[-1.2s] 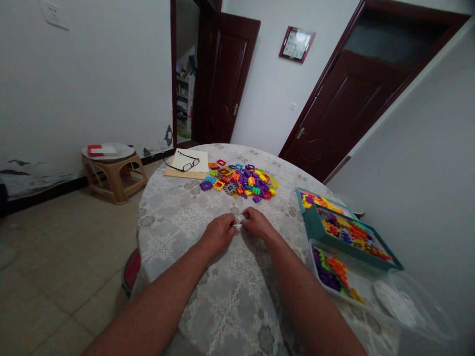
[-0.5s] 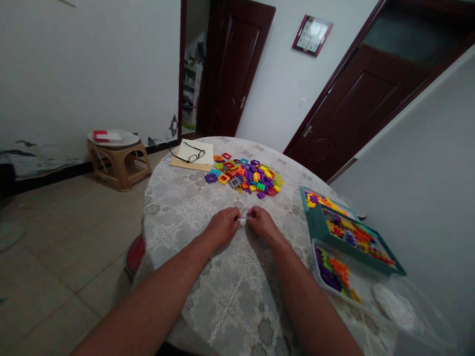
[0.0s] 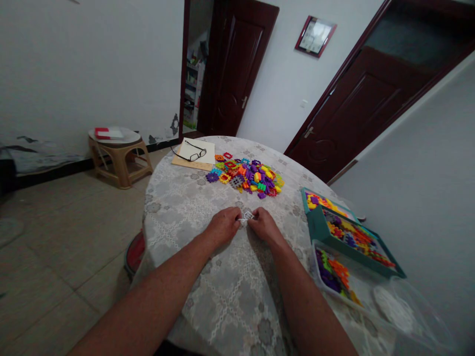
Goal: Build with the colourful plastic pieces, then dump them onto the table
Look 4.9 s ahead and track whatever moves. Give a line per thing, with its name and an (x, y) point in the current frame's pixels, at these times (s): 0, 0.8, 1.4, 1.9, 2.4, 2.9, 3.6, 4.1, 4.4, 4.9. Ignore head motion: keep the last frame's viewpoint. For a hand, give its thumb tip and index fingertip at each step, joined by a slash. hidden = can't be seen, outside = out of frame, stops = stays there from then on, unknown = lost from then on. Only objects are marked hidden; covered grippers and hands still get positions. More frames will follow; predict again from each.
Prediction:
small white plastic pieces: (246, 217) (241, 219) (241, 217) (241, 216) (242, 214) (402, 265) hidden hidden hidden hidden
yellow square frame piece: (224, 178) (224, 178) (224, 178) (224, 178) (224, 178) (224, 178) (224, 178) (249, 185) (259, 178) (259, 178)
light blue square frame piece: (216, 172) (216, 172) (216, 172) (216, 172) (216, 172) (216, 172) (216, 172) (225, 180) (225, 213) (225, 213)
left hand: (237, 223)/(240, 223) (239, 222)/(243, 219) (247, 218)/(242, 214) (244, 216)/(236, 212) unknown
right hand: (251, 221)/(251, 217) (241, 224)/(240, 219) (243, 220)/(240, 216) (243, 218)/(241, 212) (244, 217)/(243, 211) (413, 274)/(401, 266) (269, 255)/(260, 245) (257, 228)/(252, 222) (254, 229)/(250, 221) (253, 231)/(248, 221)

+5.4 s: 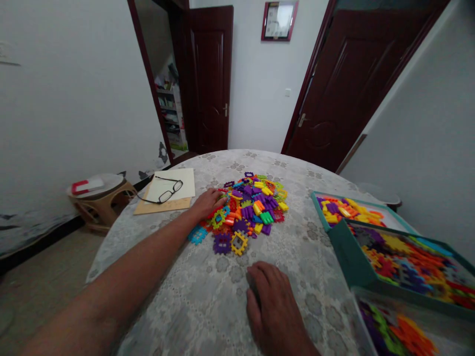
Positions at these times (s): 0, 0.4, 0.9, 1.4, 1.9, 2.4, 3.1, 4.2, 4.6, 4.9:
pile of colourful plastic pieces: (248, 207) (253, 218) (265, 226) (265, 230) (264, 233) (259, 224) stops
small orange ridged piece: hidden hidden hidden hidden hidden hidden (295, 273) (368, 208) hidden hidden
yellow square frame piece: (238, 243) (261, 304) hidden hidden hidden (297, 334) (297, 334) (297, 334) (293, 328) (301, 335)
lime green square frame piece: hidden hidden hidden hidden hidden (267, 291) (267, 291) (267, 291) (247, 276) (260, 288)
left hand: (225, 199)/(225, 198) (237, 218)/(231, 216) (251, 250)/(249, 236) (272, 310)/(267, 258) (241, 269)/(250, 242) (253, 276)/(259, 261) (255, 274)/(260, 257) (242, 256)/(245, 244) (245, 258)/(248, 249) (257, 275)/(262, 266)
right hand: (257, 293)/(247, 273) (249, 290)/(257, 257) (282, 268)/(285, 244) (290, 270)/(286, 241) (293, 269)/(284, 253) (283, 271)/(275, 258) (305, 278)/(293, 260) (362, 211)/(355, 199) (296, 318)/(293, 305) (302, 304)/(301, 306)

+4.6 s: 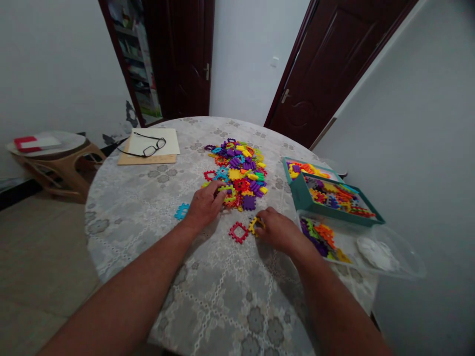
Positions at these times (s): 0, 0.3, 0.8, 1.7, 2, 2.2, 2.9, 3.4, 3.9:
yellow square frame piece: (255, 225) (259, 227) (241, 220) (247, 213) (248, 212) (245, 213) (236, 200) (240, 209) (241, 218)
red square frame piece: (238, 232) (238, 232) (238, 232) (238, 232) (238, 232) (238, 232) (238, 238) (244, 235) (249, 211)
lime green square frame piece: (227, 196) (235, 204) (241, 214) (245, 209) (247, 209) (244, 210) (236, 197) (240, 206) (242, 213)
left hand: (225, 191)/(227, 188) (234, 202)/(238, 198) (240, 212)/(249, 211) (242, 213)/(244, 211) (242, 214)/(246, 210) (240, 214)/(244, 207) (233, 200)/(230, 197) (238, 211)/(235, 208) (239, 219)/(239, 216)
right hand: (258, 229)/(257, 223) (263, 221)/(262, 222) (246, 218)/(243, 214) (257, 221)/(255, 215) (255, 218)/(248, 211) (254, 220)/(244, 209) (248, 234)/(247, 233) (252, 229)/(252, 229) (255, 218)/(250, 210)

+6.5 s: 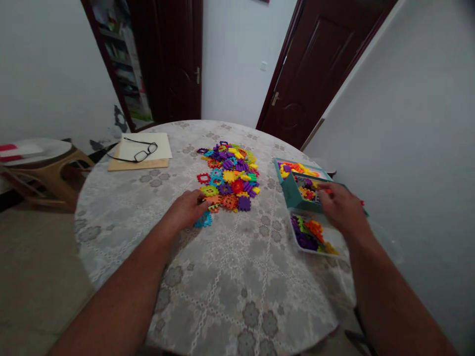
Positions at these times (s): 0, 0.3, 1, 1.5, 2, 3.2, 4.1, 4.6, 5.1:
stack of orange and yellow gear pieces: (229, 202) (229, 202) (236, 204) (230, 205) (231, 198) (227, 201) (248, 216) (344, 182) (348, 192)
left hand: (210, 201)/(206, 205) (216, 207)/(217, 207) (227, 216)/(233, 202) (230, 209)/(230, 198) (226, 205)/(228, 205) (223, 203)/(226, 194) (238, 223)/(242, 211) (223, 201)/(221, 200) (218, 199)/(218, 198)
right hand: (322, 192)/(317, 187) (241, 216)/(240, 199) (247, 214)/(245, 214) (239, 223)/(233, 215) (240, 219)/(239, 219) (255, 212)/(252, 213) (243, 222)/(241, 218) (344, 185)/(345, 176) (355, 188)/(358, 185)

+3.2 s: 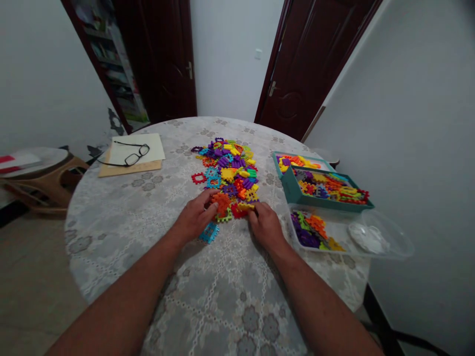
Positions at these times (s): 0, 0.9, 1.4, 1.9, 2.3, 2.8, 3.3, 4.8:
stack of orange and yellow gear pieces: (220, 203) (240, 218) (347, 174) (352, 184) stops
light blue square frame piece: (209, 232) (209, 232) (209, 232) (209, 232) (209, 232) (209, 232) (209, 229) (228, 228)
lime green square frame piece: (225, 215) (225, 215) (225, 215) (225, 215) (225, 215) (225, 215) (223, 216) (227, 225)
left hand: (217, 205)/(221, 194) (234, 225)/(239, 212) (218, 202)/(216, 200) (213, 200)/(213, 199) (212, 201)/(212, 200) (214, 220)/(214, 211) (208, 239)/(217, 220) (226, 230)/(229, 227)
right hand: (253, 211)/(250, 213) (239, 223)/(238, 219) (347, 177)/(348, 168) (359, 179)/(362, 176) (360, 180)/(362, 173) (300, 199)/(294, 194) (232, 230)/(227, 218) (242, 218)/(239, 202)

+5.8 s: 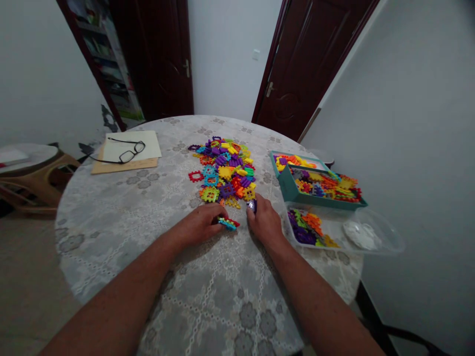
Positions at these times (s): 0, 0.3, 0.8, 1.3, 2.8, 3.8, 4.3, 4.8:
light blue square frame piece: (227, 224) (227, 222) (230, 220) (233, 216) (360, 194) (362, 198) stops
red gear piece: (232, 222) (233, 219) (230, 213) (232, 211) hidden hidden hidden hidden
purple toothed square piece: (252, 206) (253, 205) (232, 210) hidden hidden hidden hidden hidden
lime green gear piece: (210, 195) (210, 195) (210, 195) (210, 195) (210, 195) (233, 210) (229, 209) (214, 194)
left hand: (223, 227)/(226, 225) (223, 224)/(226, 223) (224, 222)/(232, 209) unknown
right hand: (250, 209)/(254, 194) (254, 209)/(253, 194) (239, 220)/(230, 209) (236, 224)/(229, 203) (375, 189)/(380, 184) (240, 218)/(237, 205) (234, 219)/(229, 199) (226, 224)/(230, 215)

